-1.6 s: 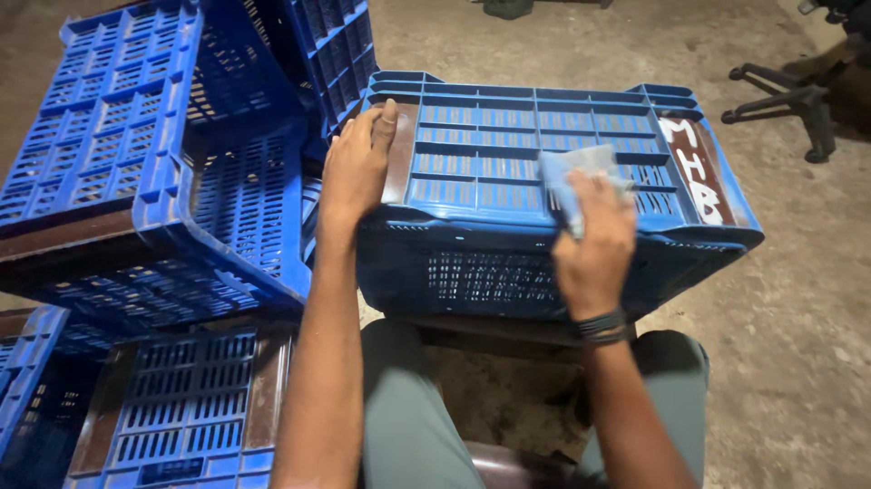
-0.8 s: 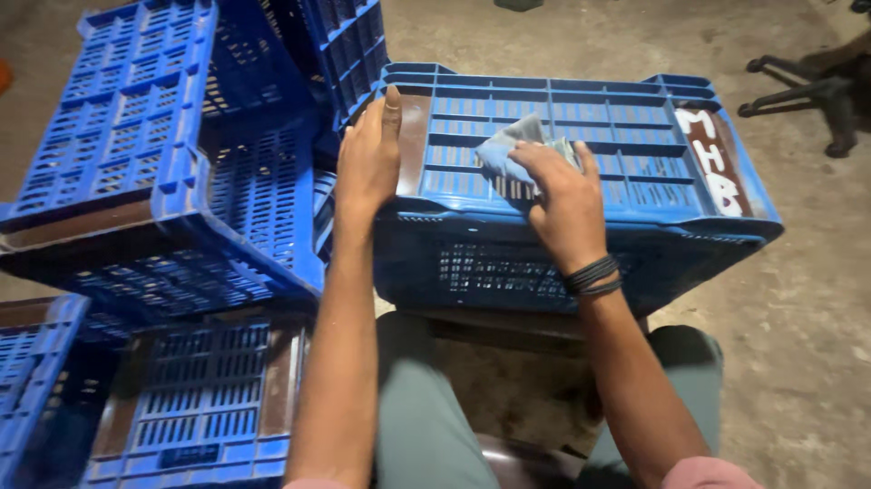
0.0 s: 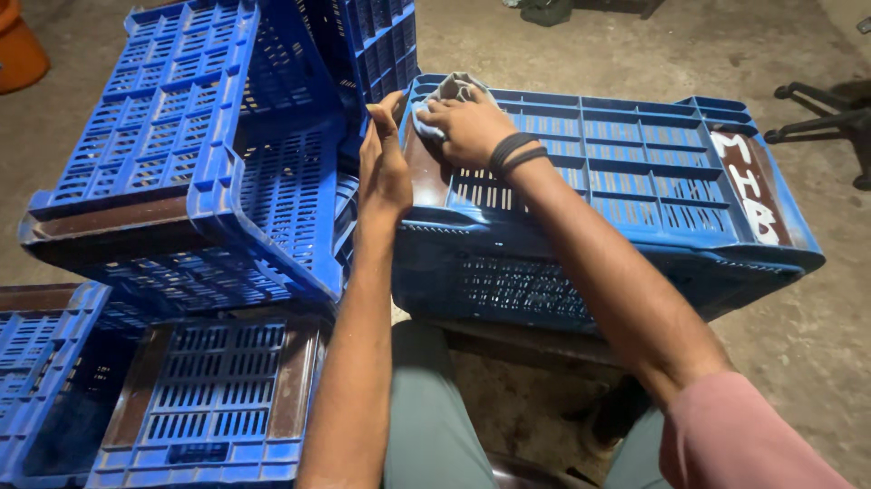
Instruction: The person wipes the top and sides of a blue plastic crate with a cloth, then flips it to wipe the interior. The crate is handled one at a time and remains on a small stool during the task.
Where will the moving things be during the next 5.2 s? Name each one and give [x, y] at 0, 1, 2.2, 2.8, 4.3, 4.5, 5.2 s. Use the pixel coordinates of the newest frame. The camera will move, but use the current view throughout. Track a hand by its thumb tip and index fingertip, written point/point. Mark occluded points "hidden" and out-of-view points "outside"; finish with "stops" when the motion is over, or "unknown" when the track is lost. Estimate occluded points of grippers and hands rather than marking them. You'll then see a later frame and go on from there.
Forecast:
blue plastic crate marked MHB: [585, 206] [585, 209] [583, 216] [576, 213] [568, 215] [585, 215] [578, 211]
light blue cloth: [452, 106] [452, 113] [439, 177] [610, 133] [653, 102] [565, 94] [679, 124]
left hand: [372, 113]/[400, 93] [416, 113]/[409, 104] [403, 109]/[405, 103] [423, 115]/[418, 124] [456, 139]/[433, 114] [487, 129]/[469, 107] [483, 124]/[469, 112]
right hand: [442, 138]/[414, 111] [436, 142]/[433, 126] [437, 196]/[420, 181] [657, 159]/[622, 145] [676, 121]/[657, 100] [587, 116]/[570, 88] [722, 163]/[675, 133]

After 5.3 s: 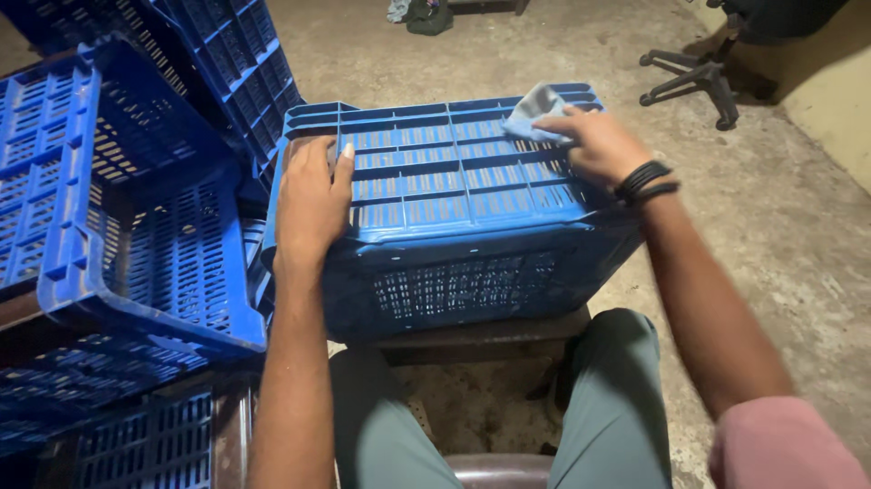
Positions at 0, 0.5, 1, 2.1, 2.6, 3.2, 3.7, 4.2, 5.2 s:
blue plastic crate marked MHB: [460, 211] [472, 205] [459, 209] [453, 217] [451, 217] [463, 216] [463, 219] [462, 215] [461, 229]
light blue cloth: [540, 115] [437, 190] [516, 174] [364, 175] [521, 137] [345, 146] [435, 125] [306, 124] [528, 96]
left hand: [348, 148]/[334, 139] [349, 147]/[343, 147] [340, 148]/[332, 151] [306, 143]/[326, 162] [312, 140]/[329, 156] [309, 140]/[308, 131] [269, 139]/[264, 134] [248, 149]/[256, 138] [289, 143]/[323, 166]
right hand: [581, 149]/[535, 123] [480, 229]/[428, 213] [542, 232]/[506, 181] [389, 234]/[335, 201] [571, 186]/[517, 154] [326, 201]/[310, 172] [469, 158]/[435, 134] [299, 185]/[277, 168] [536, 140]/[510, 99]

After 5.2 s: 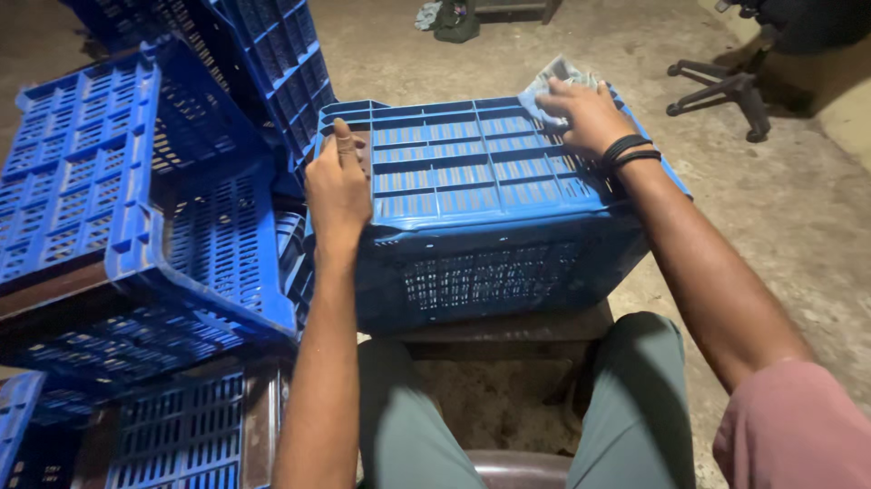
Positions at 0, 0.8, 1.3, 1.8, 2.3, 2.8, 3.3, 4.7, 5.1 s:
blue plastic crate marked MHB: [493, 211] [494, 199] [493, 196] [489, 200] [496, 209] [497, 205] [505, 197] [495, 199] [498, 195]
light blue cloth: [558, 90] [471, 179] [531, 177] [470, 171] [579, 166] [513, 154] [395, 118] [504, 94] [623, 153]
left hand: [339, 122]/[364, 148] [359, 121]/[369, 146] [363, 117]/[366, 140] [418, 157]/[402, 169] [421, 182]/[415, 180] [396, 140]/[389, 145] [362, 110]/[359, 116] [361, 110]/[344, 104] [379, 115]/[365, 118]
right hand: [564, 133]/[540, 92] [523, 226]/[468, 207] [534, 244]/[508, 192] [506, 226]/[463, 194] [585, 221]/[568, 170] [502, 199]/[488, 153] [418, 164]/[382, 146] [544, 127]/[496, 108] [689, 205]/[617, 164]

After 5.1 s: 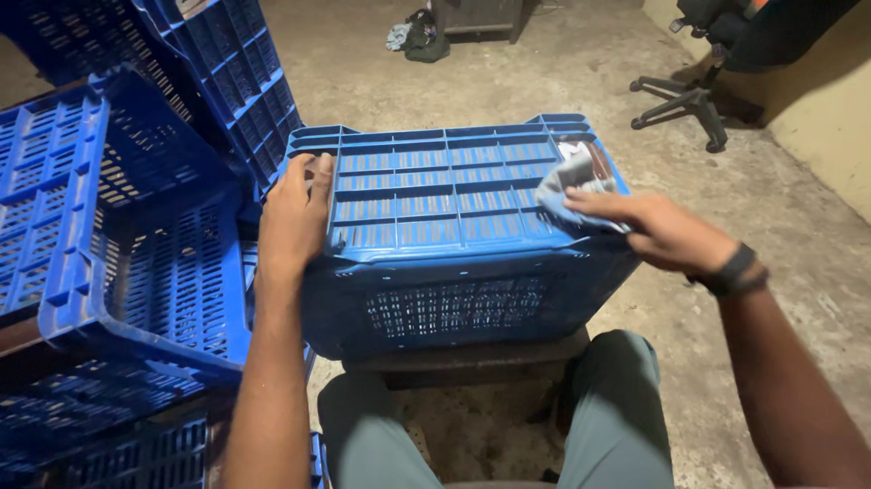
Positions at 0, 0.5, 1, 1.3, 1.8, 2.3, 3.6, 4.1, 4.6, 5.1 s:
light blue cloth: [577, 189] [581, 131] [619, 199] [490, 206] [467, 178] [363, 202] [398, 213] [554, 208] [407, 239] [456, 227]
left hand: [326, 160]/[316, 160] [358, 201]/[340, 182] [327, 164]/[333, 172] [324, 168]/[330, 173] [319, 171]/[329, 174] [316, 162]/[327, 164] [319, 164]/[323, 172] [321, 161]/[323, 180] [317, 163]/[318, 180] [255, 159]/[294, 170]
right hand: [644, 239]/[571, 201] [613, 164]/[575, 138] [630, 221]/[620, 191] [470, 258]/[453, 202] [522, 229]/[469, 201] [365, 255]/[330, 225] [442, 261]/[394, 218] [592, 274]/[551, 222] [437, 315]/[392, 271] [470, 295]/[437, 238]

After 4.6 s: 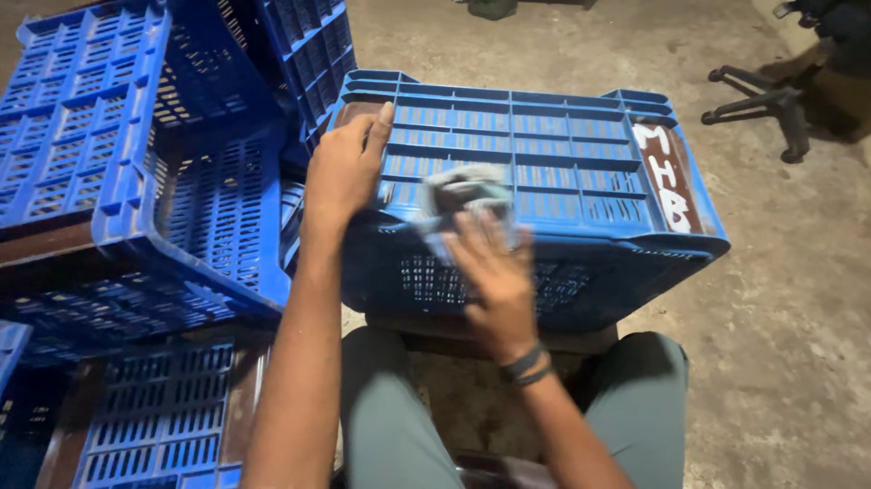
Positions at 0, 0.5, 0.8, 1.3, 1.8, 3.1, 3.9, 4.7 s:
light blue cloth: [465, 204] [520, 198] [401, 165] [383, 113] [357, 152] [525, 92] [439, 183] [699, 294]
left hand: [388, 111]/[382, 130] [327, 98]/[359, 117] [290, 100]/[339, 121] [263, 109]/[327, 120] [252, 109]/[312, 109] [311, 92]/[340, 124] [313, 91]/[339, 126] [252, 189]/[294, 189]
right hand: [484, 285]/[447, 233] [522, 270]/[499, 206] [402, 227]/[356, 168] [385, 152]/[350, 140] [362, 198]/[338, 163] [570, 119]/[522, 112] [478, 238]/[428, 203] [700, 291]/[699, 271]

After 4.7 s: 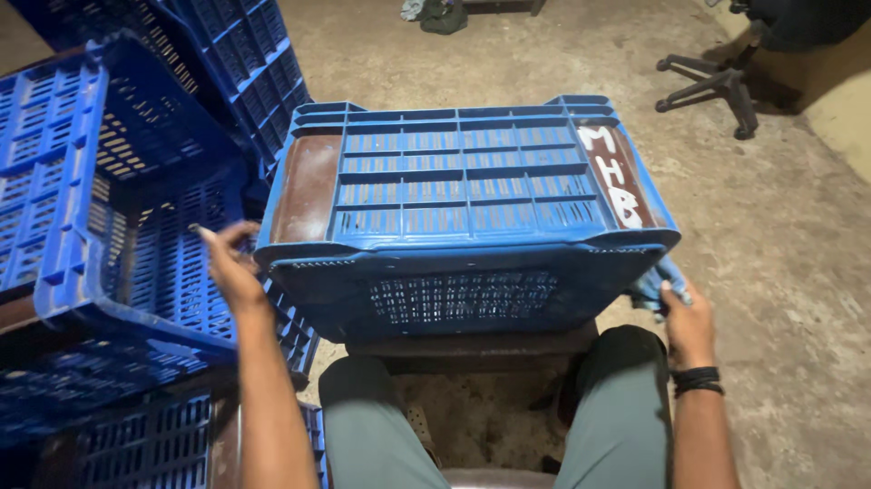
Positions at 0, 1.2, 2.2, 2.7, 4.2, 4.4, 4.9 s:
blue plastic crate marked MHB: [465, 217] [495, 207] [517, 181] [488, 176] stops
light blue cloth: [661, 287] [830, 45] [469, 159] [662, 136] [594, 216] [609, 152] [589, 229]
left hand: [197, 230]/[245, 225] [336, 257]/[354, 237] [502, 287]/[496, 276] [462, 270]/[463, 259] [467, 266]/[469, 258] [471, 269]/[472, 261] [470, 264]/[473, 254]
right hand: [662, 283]/[659, 264] [774, 15]/outside [470, 126]/[470, 108] [646, 137]/[653, 128] [570, 248]/[574, 206] [571, 177]/[589, 140] [562, 269]/[572, 222]

